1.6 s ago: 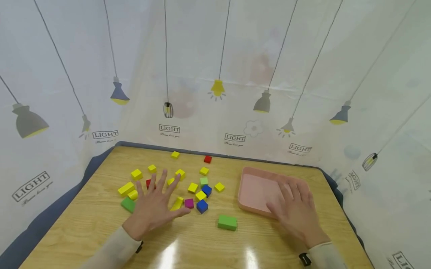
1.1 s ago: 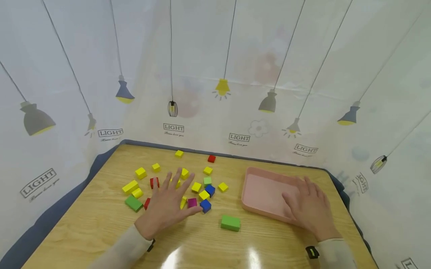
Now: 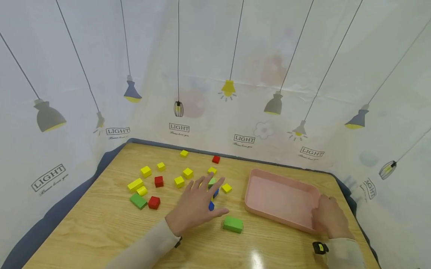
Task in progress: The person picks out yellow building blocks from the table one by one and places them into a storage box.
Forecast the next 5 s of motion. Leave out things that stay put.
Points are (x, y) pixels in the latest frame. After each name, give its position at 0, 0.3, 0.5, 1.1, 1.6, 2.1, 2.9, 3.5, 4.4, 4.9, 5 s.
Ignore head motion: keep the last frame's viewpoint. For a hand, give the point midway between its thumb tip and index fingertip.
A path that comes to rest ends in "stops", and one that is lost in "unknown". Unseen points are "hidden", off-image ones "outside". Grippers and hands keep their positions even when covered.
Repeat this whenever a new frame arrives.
flat yellow square block: (227, 188) (227, 188) (227, 188) hidden hidden (236, 189) (273, 205) (279, 210) (288, 219) stops
left hand: (225, 191) (232, 191) (233, 189) (234, 189) (231, 190) (235, 188) (272, 204) (298, 216) (270, 202) (231, 192) (225, 191)

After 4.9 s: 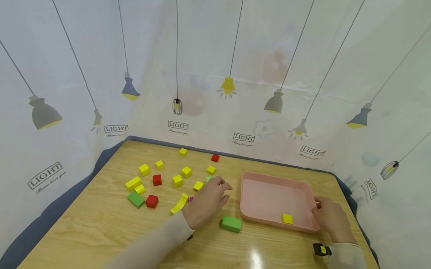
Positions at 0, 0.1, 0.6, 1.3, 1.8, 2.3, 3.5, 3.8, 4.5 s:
yellow cube block: (206, 195) (206, 194) (205, 194) (205, 194) (203, 194) (205, 194) (219, 190) (233, 191) (268, 205)
left hand: (230, 191) (224, 190) (211, 191) (211, 193) (208, 193) (210, 193) (222, 189) (236, 190) (268, 204)

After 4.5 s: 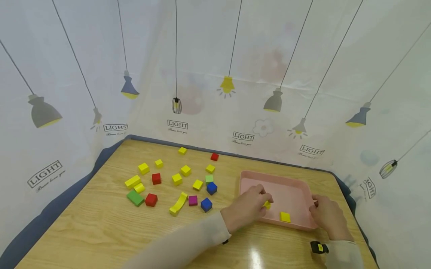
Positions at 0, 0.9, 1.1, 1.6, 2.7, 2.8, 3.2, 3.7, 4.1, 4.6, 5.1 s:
yellow cube block: (267, 204) (274, 212) stops
flat yellow square block: (197, 185) (197, 185) (197, 185) (197, 185) (197, 185) (197, 185) (199, 184) (199, 185) (199, 184) (200, 182) (205, 180)
left hand: (267, 203) (274, 205) (271, 203) (255, 197) (212, 180) (210, 179) (206, 181) (204, 184) (204, 183) (205, 181) (210, 180)

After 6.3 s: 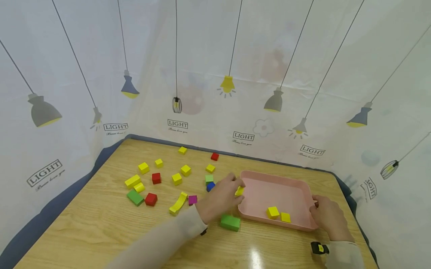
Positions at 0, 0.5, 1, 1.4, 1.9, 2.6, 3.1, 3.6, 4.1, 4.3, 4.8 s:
flat yellow square block: (239, 191) (254, 201) (262, 206) (264, 208) (264, 213) stops
left hand: (243, 190) (257, 200) (265, 204) (267, 205) (263, 202) (242, 195) (214, 192) (196, 195) (191, 200) stops

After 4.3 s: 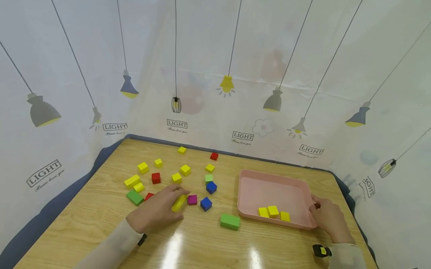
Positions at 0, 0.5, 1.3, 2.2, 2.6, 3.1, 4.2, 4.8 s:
long yellow arch block: (179, 203) (178, 203) (179, 201) (196, 197) (210, 198) (229, 199) (253, 200) (253, 201)
left hand: (189, 200) (188, 201) (188, 199) (203, 194) (217, 194) (236, 197) (258, 197) (259, 198)

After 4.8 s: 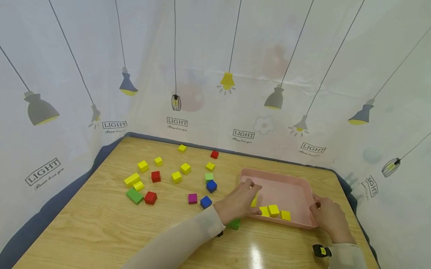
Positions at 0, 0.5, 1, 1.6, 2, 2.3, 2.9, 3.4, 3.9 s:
flat yellow square block: hidden hidden (209, 166) hidden hidden hidden (220, 173) (222, 173) (226, 174)
left hand: (260, 197) (257, 192) (240, 174) (225, 168) (219, 171) (219, 172) (221, 172) (224, 172) (229, 172)

